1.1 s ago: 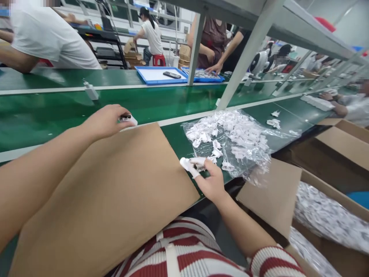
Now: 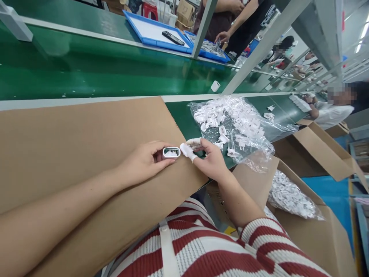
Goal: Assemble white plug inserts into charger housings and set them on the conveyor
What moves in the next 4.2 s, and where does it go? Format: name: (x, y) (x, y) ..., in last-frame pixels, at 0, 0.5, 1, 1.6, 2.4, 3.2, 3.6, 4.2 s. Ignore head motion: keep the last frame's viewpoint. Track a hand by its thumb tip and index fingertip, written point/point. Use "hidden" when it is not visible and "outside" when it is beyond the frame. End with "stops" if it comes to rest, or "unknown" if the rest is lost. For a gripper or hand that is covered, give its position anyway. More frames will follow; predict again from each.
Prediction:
white charger housing: (171, 153) (170, 153) (171, 155) (125, 87) (91, 79) hidden hidden hidden
white two-prong plug insert: (186, 149) (171, 150) (173, 149) (118, 79) (82, 68) hidden hidden hidden
left hand: (176, 159)/(176, 150) (177, 159)/(175, 150) (174, 157)/(168, 155) (134, 90)/(117, 86) (171, 147)/(170, 132) (168, 146)/(167, 144) (165, 148)/(167, 149) (166, 149)/(167, 149)
right hand: (187, 151)/(186, 142) (184, 154)/(171, 150) (183, 155)/(170, 151) (215, 151)/(208, 149) (192, 145)/(191, 146) (176, 148)/(175, 148) stops

